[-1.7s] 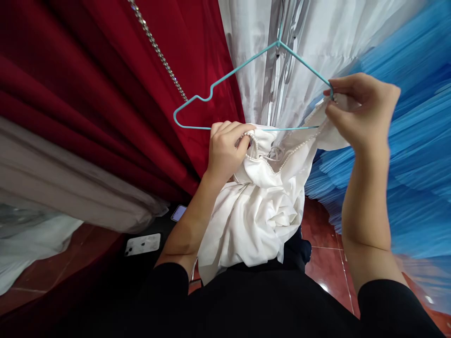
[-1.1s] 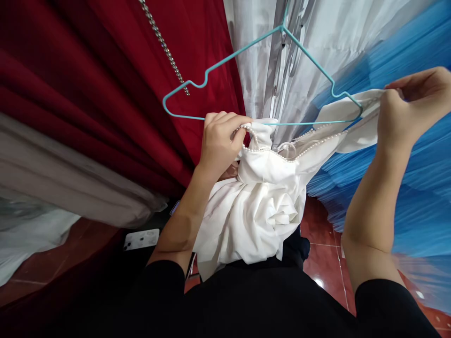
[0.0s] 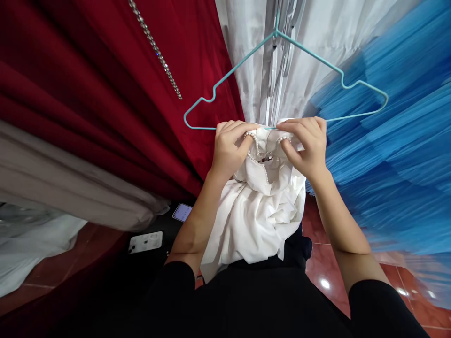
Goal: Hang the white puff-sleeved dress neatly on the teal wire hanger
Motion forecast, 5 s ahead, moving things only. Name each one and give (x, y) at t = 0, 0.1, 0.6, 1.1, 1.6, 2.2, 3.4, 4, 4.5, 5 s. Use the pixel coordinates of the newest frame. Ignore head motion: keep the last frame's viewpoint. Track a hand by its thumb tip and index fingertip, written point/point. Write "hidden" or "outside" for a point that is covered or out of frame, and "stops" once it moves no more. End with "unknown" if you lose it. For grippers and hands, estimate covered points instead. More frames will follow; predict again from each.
left hand: (251, 133)/(261, 130) (251, 135)/(263, 130) (188, 122)/(176, 133) (220, 65)/(198, 61) (262, 129)/(276, 131) (256, 131)/(271, 131) (168, 91)/(177, 92) (246, 134)/(253, 129) (245, 132)/(253, 132) (245, 131)/(252, 131)
right hand: (284, 138)/(277, 131) (285, 136)/(279, 131) (290, 134)/(290, 130) (289, 138)/(289, 137) (328, 141)/(330, 135) (358, 87)/(375, 69) (281, 133)/(266, 126) (274, 137)/(260, 128) (322, 104)/(327, 89) (332, 123)/(335, 125)

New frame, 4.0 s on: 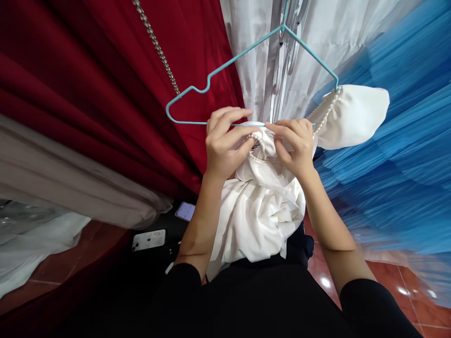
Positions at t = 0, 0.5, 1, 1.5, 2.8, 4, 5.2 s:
left hand: (250, 133)/(256, 128) (249, 130)/(256, 130) (248, 129)/(256, 129) (252, 133)/(261, 128) (269, 117)/(271, 120) (261, 131)/(272, 130) (229, 139)/(232, 136)
right hand: (278, 136)/(263, 126) (327, 101)/(332, 86) (336, 121)/(339, 123) (295, 129)/(292, 129) (302, 133)/(293, 132) (288, 123)/(288, 104) (277, 137)/(266, 128)

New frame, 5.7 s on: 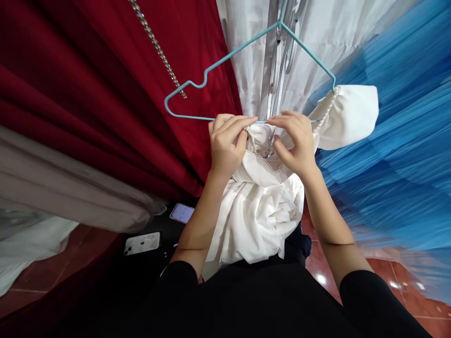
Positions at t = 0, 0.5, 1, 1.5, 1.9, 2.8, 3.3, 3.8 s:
left hand: (244, 127)/(258, 121) (242, 126)/(255, 127) (252, 127)/(264, 127) (221, 135)/(222, 128) (149, 85)/(146, 88) (262, 125)/(273, 128) (262, 129)/(272, 133) (261, 130)/(271, 133)
right hand: (277, 135)/(270, 121) (358, 86)/(348, 85) (306, 142)/(302, 141) (302, 131)/(291, 127) (305, 130)/(295, 132) (311, 132)/(307, 130) (390, 82)/(402, 77) (272, 136)/(266, 125)

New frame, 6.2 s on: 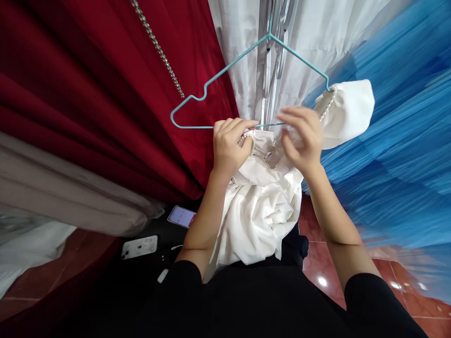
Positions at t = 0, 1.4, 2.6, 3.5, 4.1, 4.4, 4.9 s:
left hand: (246, 134)/(257, 126) (244, 135)/(255, 130) (252, 116)/(255, 118) (249, 133)/(262, 134) (232, 114)/(235, 105) (185, 84)/(180, 77) (207, 136)/(208, 137)
right hand: (287, 128)/(279, 114) (277, 133)/(268, 129) (281, 137)/(271, 130) (338, 86)/(352, 68) (263, 134)/(257, 126) stops

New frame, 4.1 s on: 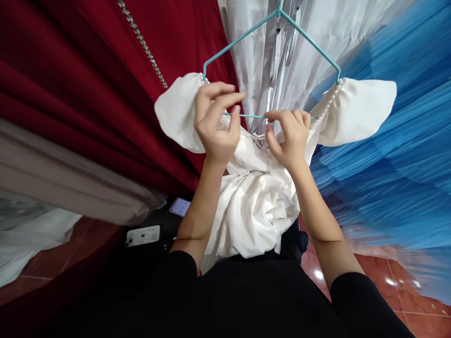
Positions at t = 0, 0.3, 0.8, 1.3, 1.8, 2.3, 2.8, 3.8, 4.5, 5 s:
left hand: (235, 105)/(239, 95) (186, 71)/(180, 63) (209, 128)/(209, 129) (244, 126)/(253, 119) (245, 128)/(250, 127) (248, 126)/(253, 129) (249, 131)/(254, 132) (239, 71)/(227, 49) (260, 124)/(275, 127) (259, 124)/(273, 126)
right hand: (268, 128)/(261, 118) (271, 130)/(262, 122) (271, 129)/(259, 121) (295, 117)/(288, 107) (360, 82)/(363, 75) (309, 144)/(308, 143) (287, 130)/(283, 127) (291, 128)/(288, 126) (378, 109)/(380, 106) (319, 83)/(318, 80)

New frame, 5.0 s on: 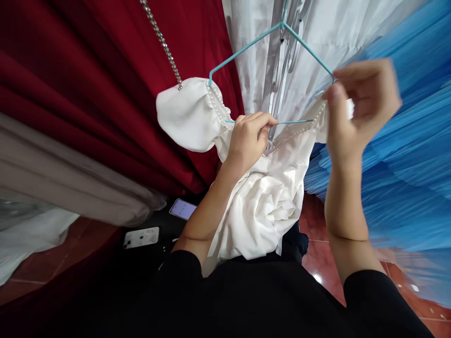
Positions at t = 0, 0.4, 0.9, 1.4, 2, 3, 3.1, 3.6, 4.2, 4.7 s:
white puff-sleeved dress: (262, 188) (260, 187) (256, 187) (256, 193) (260, 188) (256, 192) (255, 192) (257, 190) (252, 191) (256, 192)
left hand: (262, 127)/(277, 130) (255, 120)/(266, 118) (174, 60)/(173, 68) (231, 140)/(239, 137) (257, 127)/(264, 122) (251, 127)/(258, 125) (252, 127)/(260, 125) (250, 127)/(256, 127) (168, 82)/(153, 91) (237, 67)/(225, 67)
right hand: (323, 90)/(321, 87) (274, 128)/(269, 122) (277, 133)/(271, 135) (273, 135)/(266, 135) (320, 104)/(334, 80) (337, 133)/(340, 131) (329, 140)/(330, 139) (285, 127)/(284, 129) (282, 136)/(283, 139) (277, 141)/(280, 139)

